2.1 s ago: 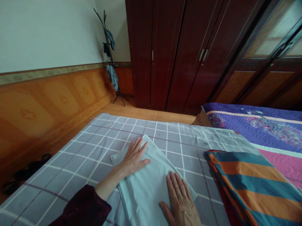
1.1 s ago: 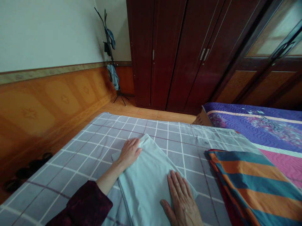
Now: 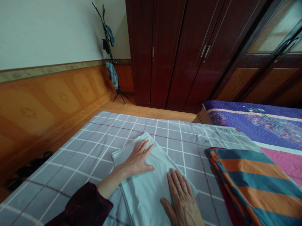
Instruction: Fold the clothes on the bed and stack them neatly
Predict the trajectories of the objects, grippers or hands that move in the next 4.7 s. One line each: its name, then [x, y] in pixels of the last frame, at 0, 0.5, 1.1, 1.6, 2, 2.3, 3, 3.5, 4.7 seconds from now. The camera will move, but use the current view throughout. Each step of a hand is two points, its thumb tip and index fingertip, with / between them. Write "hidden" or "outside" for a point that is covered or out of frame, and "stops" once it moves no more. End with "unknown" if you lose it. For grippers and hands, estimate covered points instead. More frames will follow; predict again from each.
left hand: [153, 170]/[154, 146] [157, 197]/[161, 159] [164, 204]/[166, 163] [163, 215]/[167, 167] outside/[171, 172] outside/[171, 174] [157, 210]/[160, 163] [151, 171]/[148, 149] [149, 161]/[144, 144]

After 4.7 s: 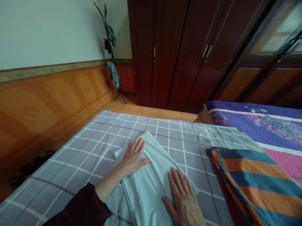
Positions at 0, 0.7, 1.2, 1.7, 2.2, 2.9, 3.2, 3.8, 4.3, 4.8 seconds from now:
left hand: [150, 160]/[146, 143] [148, 155]/[145, 142] [137, 141]/[138, 138] [137, 142]/[138, 142] [139, 142]/[139, 143] [141, 145]/[143, 139] [144, 150]/[144, 138] [136, 149]/[133, 141] [133, 148]/[132, 148] [138, 149]/[137, 147]
right hand: [166, 194]/[169, 174] [166, 195]/[168, 174] [166, 195]/[168, 174] [167, 195]/[169, 174] [166, 195]/[168, 174] [166, 195]/[168, 175] [167, 196]/[169, 176] [172, 192]/[172, 174] [188, 179]/[189, 177] [187, 190]/[183, 181]

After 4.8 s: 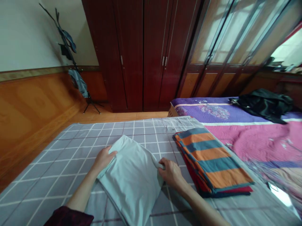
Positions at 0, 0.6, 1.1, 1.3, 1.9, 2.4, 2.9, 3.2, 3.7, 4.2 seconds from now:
light blue-grey garment: [132, 176] [181, 161] [215, 162] [214, 161] [217, 163] [220, 163] [221, 162] [215, 157] stops
left hand: [117, 151]/[116, 150] [157, 132]/[154, 128] [188, 134]/[188, 133] [185, 133]/[186, 133] [188, 133]/[189, 129] [194, 131]/[193, 126] [180, 135]/[178, 132] [179, 135]/[178, 133] [190, 143]/[187, 135] [189, 143]/[186, 133]
right hand: [161, 168]/[158, 164] [217, 168]/[208, 165] [248, 175]/[244, 179] [246, 175]/[241, 179] [245, 175]/[242, 180] [248, 179]/[242, 178] [208, 150]/[209, 142] [199, 134]/[201, 130] [199, 141]/[203, 134] [195, 145]/[199, 136]

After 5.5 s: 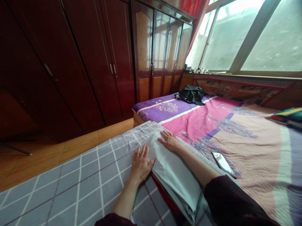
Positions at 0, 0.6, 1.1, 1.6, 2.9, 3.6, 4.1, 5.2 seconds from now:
light blue-grey garment: [175, 171] [175, 171] [175, 171] [175, 171] hidden hidden hidden outside
left hand: [153, 158]/[148, 146] [154, 158]/[148, 147] [153, 158]/[148, 147] [154, 158]/[148, 147] outside unknown
right hand: [159, 139]/[161, 132] [166, 181]/[166, 160] [182, 160]/[183, 149] [174, 146]/[180, 151] unknown

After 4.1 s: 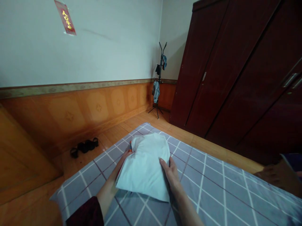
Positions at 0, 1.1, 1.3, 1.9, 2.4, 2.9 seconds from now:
light blue-grey garment: [147, 166] [159, 200] stops
left hand: [132, 152]/[136, 151] [145, 155]/[146, 150] [146, 153]/[146, 147] [113, 148]/[110, 148] [121, 152]/[120, 147] [142, 147]/[146, 143]
right hand: [162, 161]/[165, 153] [170, 155]/[159, 153] [170, 155]/[159, 153] [172, 155]/[162, 154] [169, 155]/[162, 153] [169, 156]/[162, 153]

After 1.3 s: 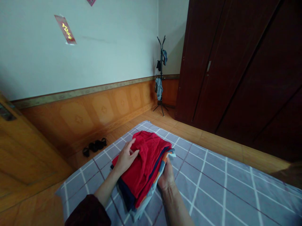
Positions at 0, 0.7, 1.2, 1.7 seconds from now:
red garment with white patch: [145, 161] [137, 161] [141, 162] [141, 162]
left hand: [138, 150]/[138, 144] [96, 146]/[95, 145] [111, 150]/[111, 145] [137, 145]/[141, 141]

